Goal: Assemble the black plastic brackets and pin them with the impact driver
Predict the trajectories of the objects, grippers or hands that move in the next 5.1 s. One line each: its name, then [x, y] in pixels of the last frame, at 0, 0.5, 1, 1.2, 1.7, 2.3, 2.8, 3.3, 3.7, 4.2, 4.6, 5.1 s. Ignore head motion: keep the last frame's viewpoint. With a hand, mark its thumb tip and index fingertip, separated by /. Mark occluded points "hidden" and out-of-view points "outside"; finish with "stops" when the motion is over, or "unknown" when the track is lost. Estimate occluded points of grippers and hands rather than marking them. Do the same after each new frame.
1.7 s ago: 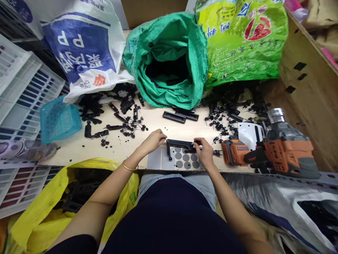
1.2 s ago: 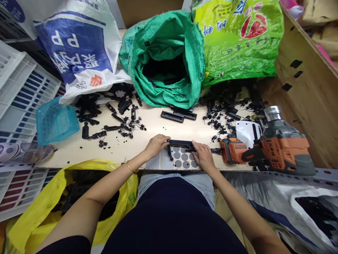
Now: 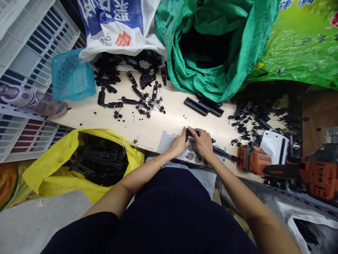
black folding bracket assembly: [200, 136] [199, 136] [204, 140] [197, 142] [203, 172] [208, 148] [189, 111] [193, 106] stops
black plastic channel base: [196, 107] [196, 107] [196, 107] [196, 107] [196, 107] [196, 107] [219, 139] [207, 140] [205, 140] [203, 143] [200, 141] [201, 144]
short black plastic arm: hidden hidden hidden hidden hidden hidden hidden hidden [170, 120] [186, 141] [190, 131] [195, 141]
left hand: [188, 140]/[184, 126] [187, 144]/[182, 127] [190, 141]/[207, 137] [200, 139]/[201, 139] [207, 186]/[217, 165] [213, 156]/[218, 137] [200, 121]/[202, 110] [160, 92]/[155, 85] [166, 117]/[170, 116] [184, 136]/[186, 139] [190, 134]/[192, 127] [195, 143]/[197, 139]
right hand: [196, 139]/[189, 127] [195, 139]/[188, 126] [210, 152]/[209, 149] [209, 156]/[209, 152] [211, 189]/[218, 187] [196, 120]/[192, 116] [223, 144]/[224, 145] [210, 147]/[211, 144] [204, 146]/[210, 141] [203, 149]/[205, 145] [199, 142]/[204, 136] [201, 146]/[202, 138]

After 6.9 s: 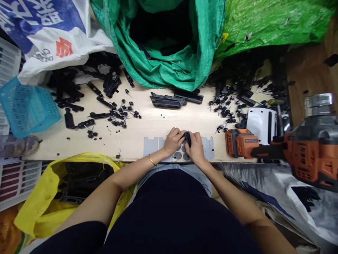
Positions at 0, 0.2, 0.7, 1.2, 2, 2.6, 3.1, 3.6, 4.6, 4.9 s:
black plastic channel base: [188, 139] [188, 138] [185, 136] [179, 141] [169, 137] [174, 133] [178, 145] [180, 147] [183, 146] [183, 140]
short black plastic arm: [182, 136] [180, 135] [175, 133] [170, 131] [157, 137] [168, 153] hidden hidden [180, 174] [173, 165]
long black forked arm: hidden hidden hidden hidden [216, 132] [191, 127] [198, 136] [206, 134] [204, 127] [207, 127]
left hand: [186, 136]/[187, 132] [184, 135]/[186, 131] [177, 133]/[180, 127] [171, 132]/[173, 127] [158, 141]/[150, 125] [176, 140]/[173, 137] [182, 155]/[181, 155] [183, 156]/[182, 156] [179, 155]/[178, 148] [178, 145]/[178, 140]
right hand: [188, 142]/[185, 131] [187, 142]/[186, 131] [184, 135]/[184, 125] [251, 88]/[256, 83] [228, 118]/[233, 112] [190, 140]/[195, 137] [187, 140]/[183, 144] [192, 139]/[189, 144] [190, 135]/[189, 142] [196, 128]/[190, 135]

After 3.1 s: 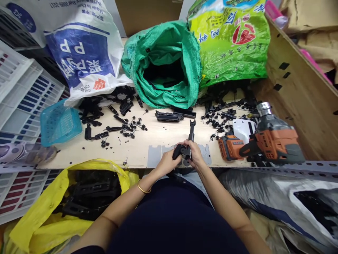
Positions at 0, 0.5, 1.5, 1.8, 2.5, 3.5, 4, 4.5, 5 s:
black plastic channel base: [177, 151] [179, 152] [182, 151] [182, 147] [169, 143] stops
short black plastic arm: hidden hidden [181, 180] [174, 172] [161, 157] [162, 157] [161, 151] stops
long black forked arm: [191, 134] [196, 131] [195, 128] [199, 130] [194, 139] [191, 140] [191, 140] [195, 138] [195, 138]
black-headed metal pin: hidden hidden hidden hidden [147, 110] [147, 110] [150, 122] [153, 134] [152, 137]
black-headed metal pin: hidden hidden hidden hidden hidden hidden [202, 120] [184, 139] [181, 140]
left hand: [181, 156]/[180, 157] [182, 156]/[182, 157] [179, 158]/[178, 152] [178, 150]/[178, 147] [172, 142]/[176, 137] [173, 144]/[178, 139] [147, 108]/[150, 106] [156, 135]/[155, 133] [154, 138]/[153, 136]
right hand: [185, 141]/[182, 145] [188, 139]/[186, 144] [186, 137]/[186, 143] [191, 133]/[187, 140] [179, 145]/[179, 138] [195, 124]/[194, 123] [201, 122]/[201, 119] [182, 136]/[183, 135] [180, 140]/[178, 139]

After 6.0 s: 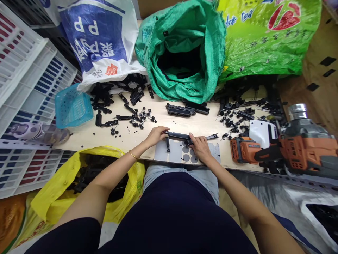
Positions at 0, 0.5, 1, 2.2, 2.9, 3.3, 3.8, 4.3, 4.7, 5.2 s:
black plastic channel base: [178, 136] [176, 134] [180, 134] [189, 148] [185, 154] [183, 156] [187, 150] [182, 138] [189, 166] [181, 149]
short black plastic arm: [168, 144] [168, 140] [172, 135] [184, 172] [185, 176] [181, 178] [182, 164] hidden hidden hidden
long black forked arm: [206, 138] [206, 141] [202, 141] [213, 129] [208, 126] [204, 126] [216, 129] [208, 129] [199, 168] [187, 152]
left hand: [167, 135]/[171, 130] [173, 146]/[163, 131] [170, 143]/[165, 131] [193, 155]/[190, 156] [186, 138]/[192, 153] [187, 141]/[192, 154] [193, 172]/[194, 142] [185, 144]/[181, 136] [182, 172]/[188, 159] [182, 160]/[185, 148]
right hand: [190, 144]/[188, 133] [180, 140]/[175, 129] [174, 136]/[166, 127] [203, 132]/[199, 139] [197, 128]/[192, 139] [193, 131]/[190, 142] [206, 125]/[200, 135] [219, 129]/[231, 122] [198, 172]/[204, 168] [195, 157]/[192, 163]

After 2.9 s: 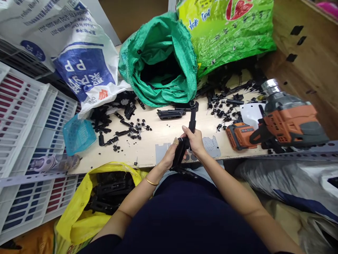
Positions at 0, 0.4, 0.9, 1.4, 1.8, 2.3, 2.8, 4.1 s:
black plastic channel base: [180, 152] [179, 155] [181, 148] [175, 138] [185, 163] [166, 147] [169, 131] [168, 116]
black plastic channel base: [185, 108] [185, 108] [185, 108] [185, 108] [185, 108] [185, 108] [186, 107] [197, 126]
short black plastic arm: [187, 174] [184, 177] [182, 163] hidden hidden hidden hidden hidden
long black forked arm: [193, 121] [189, 122] [202, 122] [196, 123] [195, 162] [171, 149] hidden hidden
left hand: [174, 137]/[186, 150] [176, 140]/[187, 151] [188, 167]/[186, 139] [179, 143]/[174, 136] [179, 170]/[183, 157] [164, 158]/[170, 147] [177, 132]/[175, 122] [123, 110]/[125, 109]
right hand: [182, 126]/[182, 136] [179, 129]/[180, 140] [192, 120]/[190, 131] [203, 121]/[215, 111] [195, 167]/[200, 162] [175, 152]/[179, 159] [191, 110]/[191, 107] [198, 132]/[206, 127]

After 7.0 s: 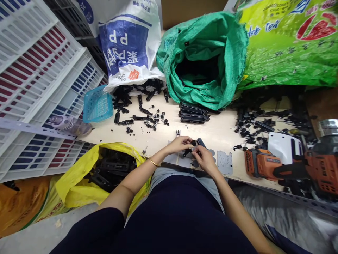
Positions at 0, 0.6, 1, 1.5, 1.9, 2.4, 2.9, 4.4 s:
short black plastic arm: [178, 135] [184, 139] [185, 142] [182, 146] [188, 146] [189, 143] [194, 145] [194, 146]
short black plastic arm: [188, 151] [221, 164] outside outside hidden hidden hidden hidden
left hand: [194, 148]/[195, 144] [186, 133]/[191, 132] [189, 137]/[196, 137] [186, 140]/[192, 141] [191, 141]/[194, 141] [193, 145]/[193, 141] [194, 145]/[196, 141] [194, 143]/[198, 139]
right hand: [193, 151]/[194, 154] [232, 169]/[231, 173] outside outside unknown

